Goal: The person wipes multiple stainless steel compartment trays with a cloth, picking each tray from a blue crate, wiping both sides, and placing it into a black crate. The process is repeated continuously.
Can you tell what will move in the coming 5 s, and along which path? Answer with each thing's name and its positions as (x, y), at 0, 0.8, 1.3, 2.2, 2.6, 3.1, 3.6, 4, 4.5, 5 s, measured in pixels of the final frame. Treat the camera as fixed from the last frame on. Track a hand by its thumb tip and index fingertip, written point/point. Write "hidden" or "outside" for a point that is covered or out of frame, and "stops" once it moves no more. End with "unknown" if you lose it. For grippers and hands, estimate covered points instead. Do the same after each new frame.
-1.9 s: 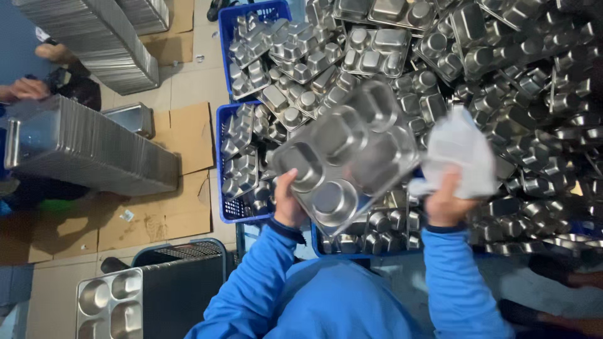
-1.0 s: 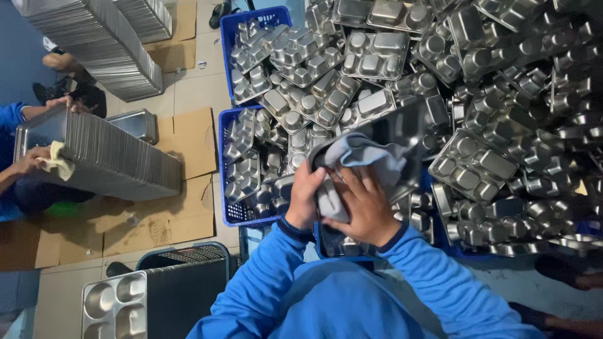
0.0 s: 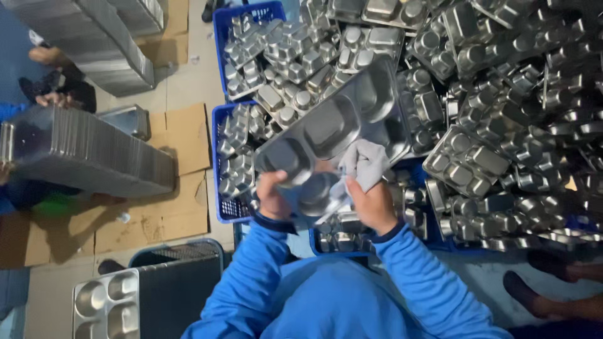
light grey cloth: (363, 165) (337, 198) (327, 173) (170, 260) (214, 256) (296, 222) (349, 221) (351, 222) (406, 254) (422, 239)
steel compartment tray: (332, 146) (370, 185) (323, 210) (126, 279) (118, 306) stops
steel compartment tray: hidden hidden hidden hidden hidden hidden hidden (391, 213) (399, 207) (412, 190)
left hand: (281, 176)/(296, 153) (320, 197)/(332, 169) (315, 200)/(299, 170) (133, 330)/outside (184, 262)/(196, 253) (295, 237)/(293, 219) (337, 241)/(332, 231) (360, 254)/(362, 240) (400, 210)/(388, 200) (402, 216)/(403, 201)
right hand: (360, 176)/(363, 160) (323, 232)/(323, 202) (331, 194)/(333, 181) (178, 249)/(172, 241) (219, 253)/(210, 247) (323, 236)/(320, 224) (366, 214)/(373, 208) (365, 236)/(362, 238) (406, 264)/(404, 258) (426, 246)/(424, 237)

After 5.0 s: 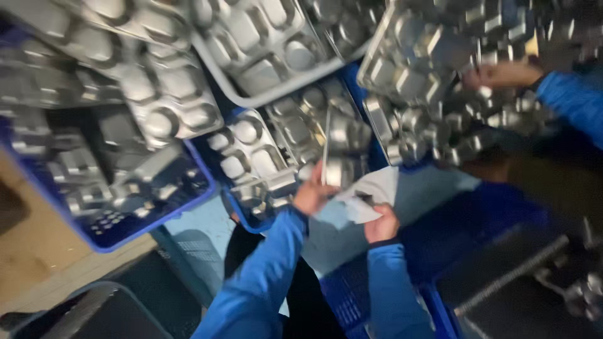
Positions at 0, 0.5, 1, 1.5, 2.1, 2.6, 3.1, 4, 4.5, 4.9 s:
light grey cloth: (370, 194) (336, 228) outside outside outside outside outside outside outside outside
steel compartment tray: (343, 146) (255, 273) outside hidden hidden hidden outside hidden hidden hidden
left hand: (336, 187)/(334, 154) (251, 287)/(265, 224) outside outside unknown
right hand: (377, 205)/(371, 188) (384, 255)/(361, 214) outside outside/(224, 330) outside outside outside outside outside outside

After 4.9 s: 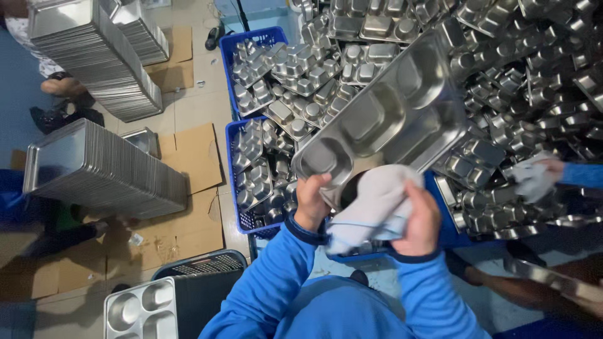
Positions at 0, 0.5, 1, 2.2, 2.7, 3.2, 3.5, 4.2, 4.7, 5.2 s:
light grey cloth: (374, 205) (374, 200) (364, 182) (291, 235) (199, 265) (252, 249) (308, 236) (360, 211) (406, 239) (409, 233)
steel compartment tray: (382, 127) (345, 153) (361, 176) (235, 222) (126, 287) (143, 288) stops
steel compartment tray: hidden hidden hidden hidden hidden (349, 211) (349, 211) (356, 212) (361, 213) (407, 212)
left hand: (324, 179)/(329, 153) (300, 190)/(303, 163) (320, 207)/(322, 167) (278, 252)/(242, 225) (188, 291)/(173, 288) (239, 246)/(245, 232) (299, 239)/(303, 225) (368, 228)/(372, 215) (371, 219)/(364, 211) (389, 223)/(392, 220)
right hand: (409, 184)/(400, 175) (379, 208)/(383, 176) (358, 186)/(357, 167) (282, 209)/(280, 207) (192, 258)/(189, 250) (252, 237)/(249, 235) (320, 231)/(321, 226) (377, 221)/(369, 218) (421, 247)/(412, 240) (416, 239)/(406, 232)

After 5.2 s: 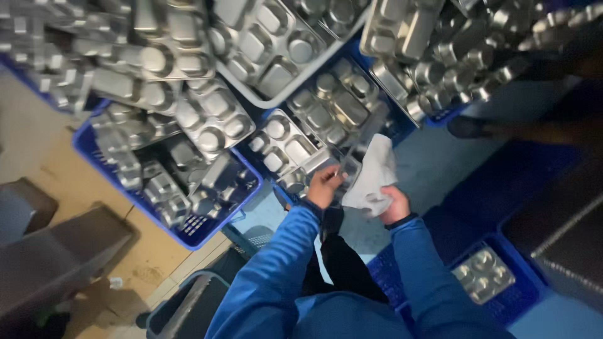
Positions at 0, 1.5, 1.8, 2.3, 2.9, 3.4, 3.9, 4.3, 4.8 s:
light grey cloth: (371, 176) outside outside outside outside outside (217, 338) (246, 304) (252, 304)
steel compartment tray: (356, 155) outside outside outside outside outside outside outside outside
left hand: (343, 175)/(345, 167) outside/(155, 299) outside outside outside outside outside outside/(219, 272) outside/(216, 291)
right hand: (382, 183)/(368, 172) outside outside/(160, 336) outside outside outside/(185, 338) outside/(201, 311) (245, 308)/(239, 272) (253, 308)/(247, 273)

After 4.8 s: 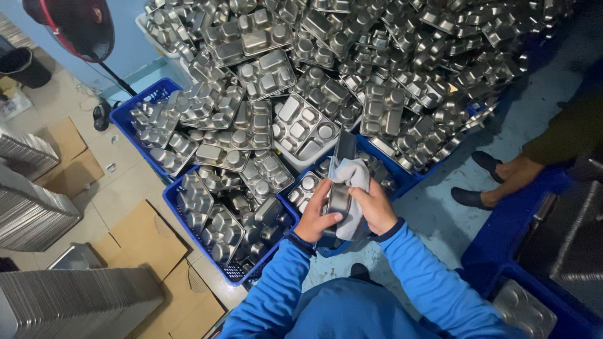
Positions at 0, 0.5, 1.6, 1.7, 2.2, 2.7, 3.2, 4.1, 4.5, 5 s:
light grey cloth: (350, 193) (344, 189) (309, 202) (307, 223) (322, 215) (339, 192) (347, 207) (360, 154) (384, 166) (377, 152)
steel compartment tray: (340, 184) (333, 179) (284, 165) (278, 164) (277, 158) (312, 165) (304, 166) (302, 191) (319, 207) (337, 200)
left hand: (340, 218)/(335, 176) (335, 212)/(323, 177) (279, 214)/(290, 185) (270, 205)/(284, 182) (263, 215)/(264, 174) (296, 231)/(295, 176) (275, 228)/(279, 177) (253, 259)/(270, 205) (250, 261)/(278, 208) (330, 289)/(326, 207)
right hand: (352, 191)/(348, 173) (346, 188)/(340, 173) (323, 239)/(320, 202) (330, 249)/(322, 224) (328, 233)/(330, 199) (339, 205)/(333, 171) (341, 206)/(340, 177) (353, 161)/(351, 130) (379, 154)/(364, 150) (359, 173)/(354, 153)

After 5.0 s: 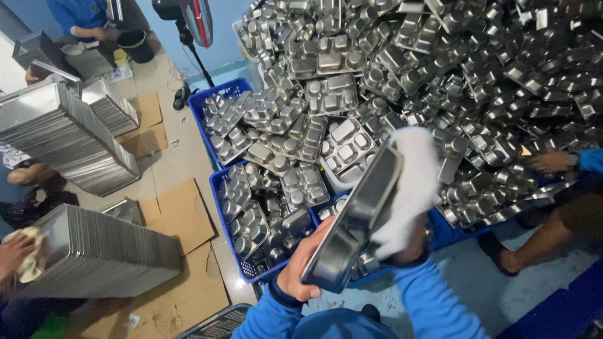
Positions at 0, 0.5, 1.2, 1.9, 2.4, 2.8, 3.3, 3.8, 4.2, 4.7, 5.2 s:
light grey cloth: (410, 188) (401, 180) (406, 236) (381, 232) (407, 233) (411, 204) (406, 253) (416, 226) (415, 191) (398, 175) (340, 193)
steel compartment tray: (356, 217) (347, 241) (340, 204) (355, 187) (375, 189) (399, 184) (414, 184) (401, 188) (386, 188) (359, 201) (330, 204)
left hand: (322, 293)/(344, 221) (300, 283)/(332, 232) (269, 225)/(292, 197) (320, 235)/(300, 194) (351, 212)/(353, 189) (390, 202)/(382, 186) (393, 213)/(384, 191) (368, 223)/(369, 206) (357, 226)/(357, 201) (325, 226)/(334, 204) (300, 226)/(308, 200)
right hand: (386, 203)/(387, 183) (402, 167)/(396, 155) (367, 218)/(364, 205) (385, 208)/(380, 206) (413, 204)/(412, 204) (406, 244)/(396, 225) (416, 232)/(400, 216) (418, 215)/(423, 188) (391, 211)/(410, 184) (384, 196)/(388, 175) (311, 216)/(331, 188)

